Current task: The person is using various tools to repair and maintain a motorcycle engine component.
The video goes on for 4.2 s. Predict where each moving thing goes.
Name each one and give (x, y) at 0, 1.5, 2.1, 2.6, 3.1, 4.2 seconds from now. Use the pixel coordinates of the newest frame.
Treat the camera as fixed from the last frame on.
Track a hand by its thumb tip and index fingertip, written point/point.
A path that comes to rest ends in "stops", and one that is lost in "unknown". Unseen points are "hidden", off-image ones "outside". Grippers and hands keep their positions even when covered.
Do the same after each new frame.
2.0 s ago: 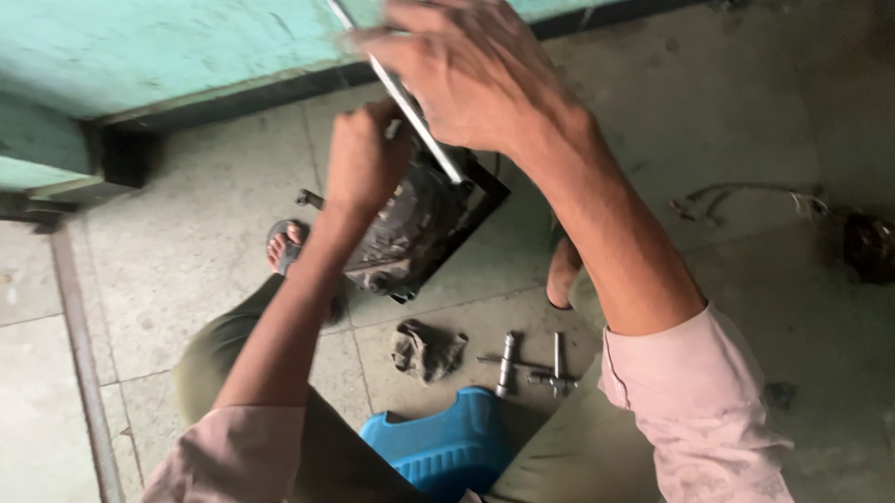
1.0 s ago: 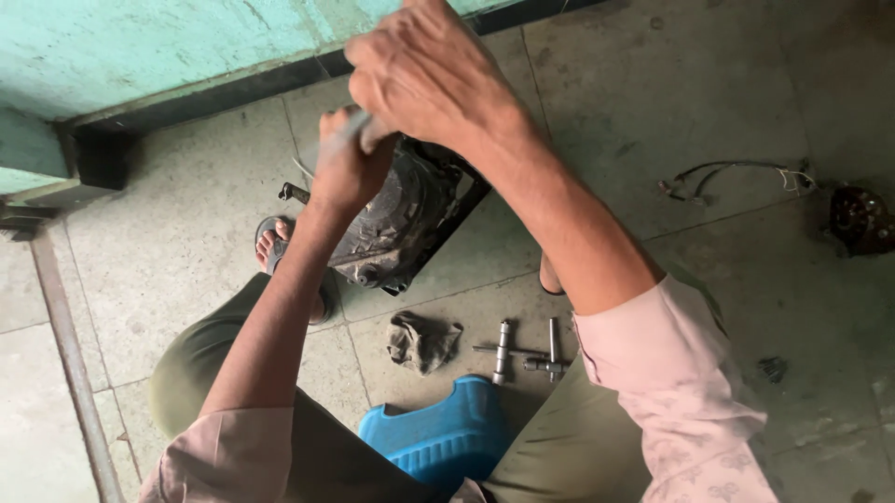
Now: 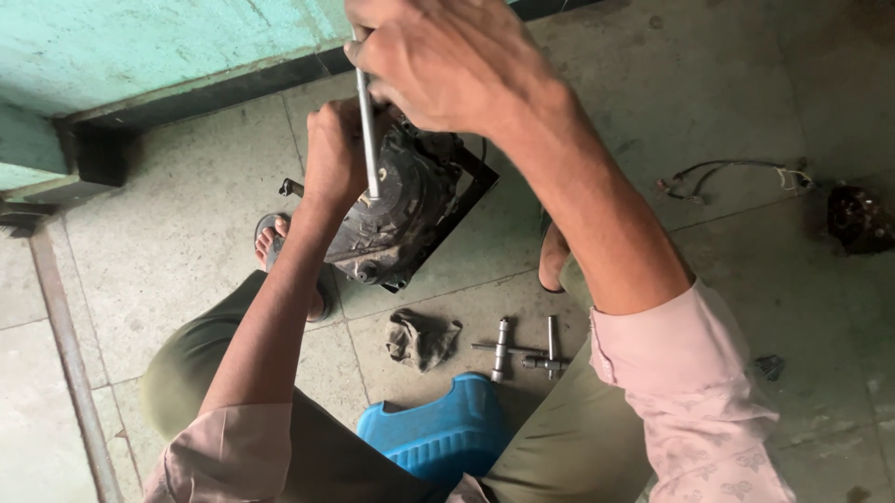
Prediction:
right hand: (380, 74)/(380, 54) (387, 101)/(410, 70) (383, 87)/(373, 51) (363, 76)/(382, 53) (346, 74)/(397, 75) (378, 49)/(393, 55)

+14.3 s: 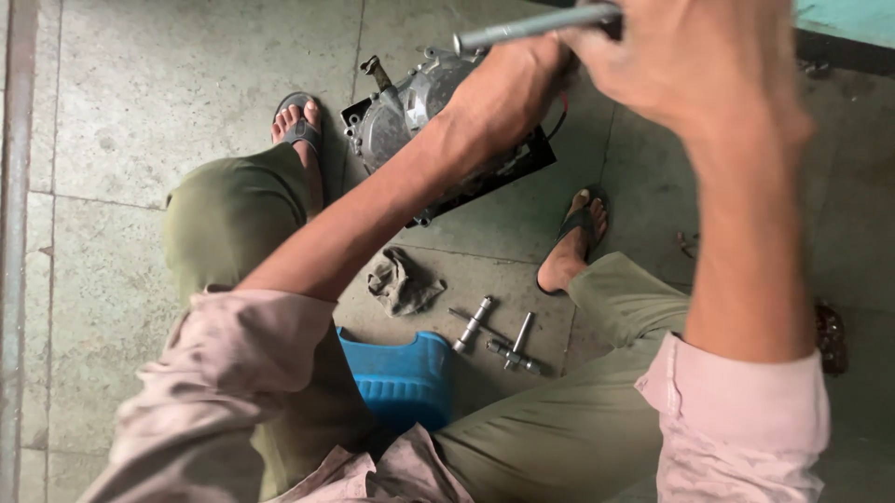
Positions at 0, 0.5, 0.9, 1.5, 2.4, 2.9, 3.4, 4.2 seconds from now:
long steel T-handle socket wrench: (580, 25) (581, 75) (583, 76) (587, 82) (569, 75) (554, 68) (564, 83) (569, 75)
left hand: (543, 79)/(556, 62) (559, 84)/(554, 95) (560, 96)/(558, 84) (555, 96)/(551, 95) (545, 100)/(545, 99) (543, 100)/(544, 101) (541, 122)/(543, 118) (529, 115)/(534, 110)

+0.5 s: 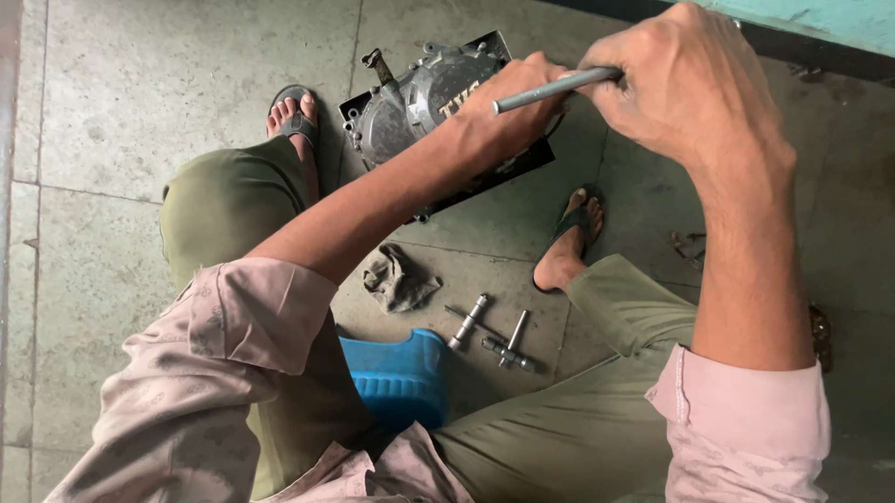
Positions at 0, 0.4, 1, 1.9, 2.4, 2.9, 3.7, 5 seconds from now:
long steel T-handle socket wrench: (587, 81) (589, 82) (592, 88) (575, 81) (561, 72) (569, 88) (574, 81) (592, 86)
left hand: (564, 89)/(559, 100) (563, 101)/(563, 89) (559, 101)/(555, 100) (549, 104)/(548, 103) (546, 104)/(547, 105) (542, 126)/(544, 122) (531, 118)/(537, 114) (624, 51)/outside
right hand: (588, 79)/(595, 68) (588, 78)/(592, 73) (586, 83)/(591, 86) (545, 94)/(623, 60) (537, 71)/(592, 100) (552, 79)/(574, 87) (553, 61)/(598, 98) (580, 137)/(566, 136)

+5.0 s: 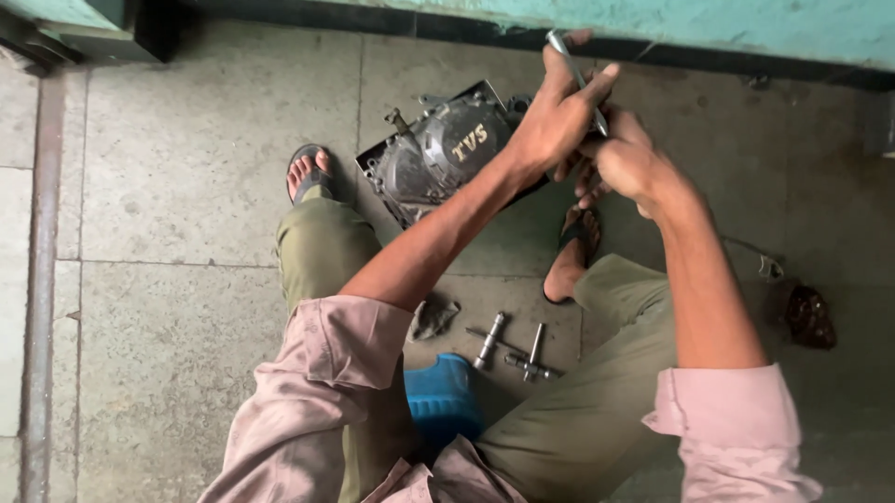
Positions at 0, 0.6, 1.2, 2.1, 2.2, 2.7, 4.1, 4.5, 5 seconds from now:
long steel T-handle socket wrench: (585, 101) (598, 104) (613, 128) (589, 157) (590, 161) (589, 153) (575, 119) (584, 117) (588, 124)
left hand: (606, 71)/(578, 36) (639, 85)/(600, 46) (571, 145)/(568, 139) (569, 162)/(567, 156) (575, 161)/(570, 159) (566, 165)/(569, 157) (562, 150)/(563, 138) (568, 150)/(570, 146) (569, 151)/(571, 145)
right hand: (580, 141)/(567, 143) (582, 129)/(574, 135) (609, 132)/(615, 140) (599, 165)/(596, 158) (602, 166)/(595, 161) (599, 163)/(599, 156) (553, 118)/(588, 131) (566, 109)/(591, 132) (566, 127)/(585, 136)

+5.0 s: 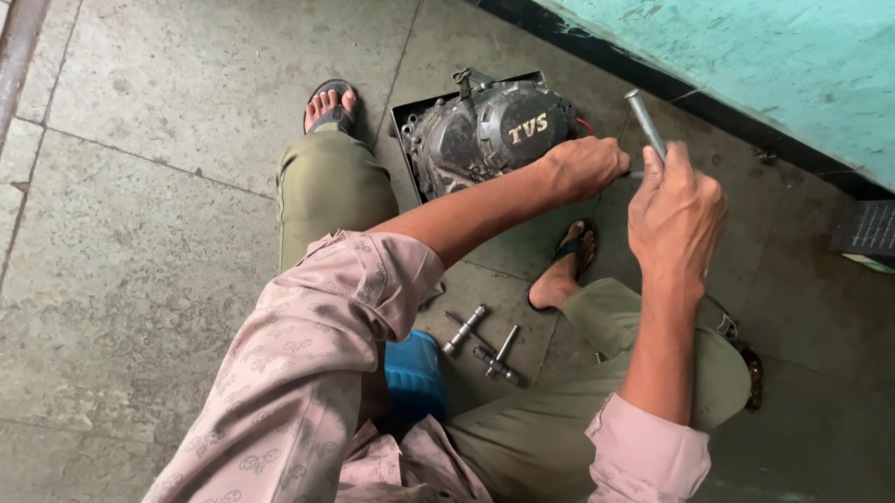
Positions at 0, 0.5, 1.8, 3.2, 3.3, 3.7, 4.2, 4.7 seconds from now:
long steel T-handle socket wrench: (647, 151) (649, 148) (620, 196) (620, 183) (618, 180) (605, 186) stops
left hand: (608, 172)/(610, 167) (606, 174)/(608, 169) (596, 194)/(595, 192) (593, 185)/(592, 187) (593, 186)/(591, 186) (582, 199)/(584, 193) (588, 186)/(592, 182) (578, 186)/(578, 188)
right hand: (647, 149)/(659, 162) (647, 137)/(659, 161) (633, 196)/(623, 187) (629, 185)/(626, 174) (625, 185)/(622, 169) (591, 181)/(610, 168) (590, 179)/(630, 180) (586, 178)/(640, 195)

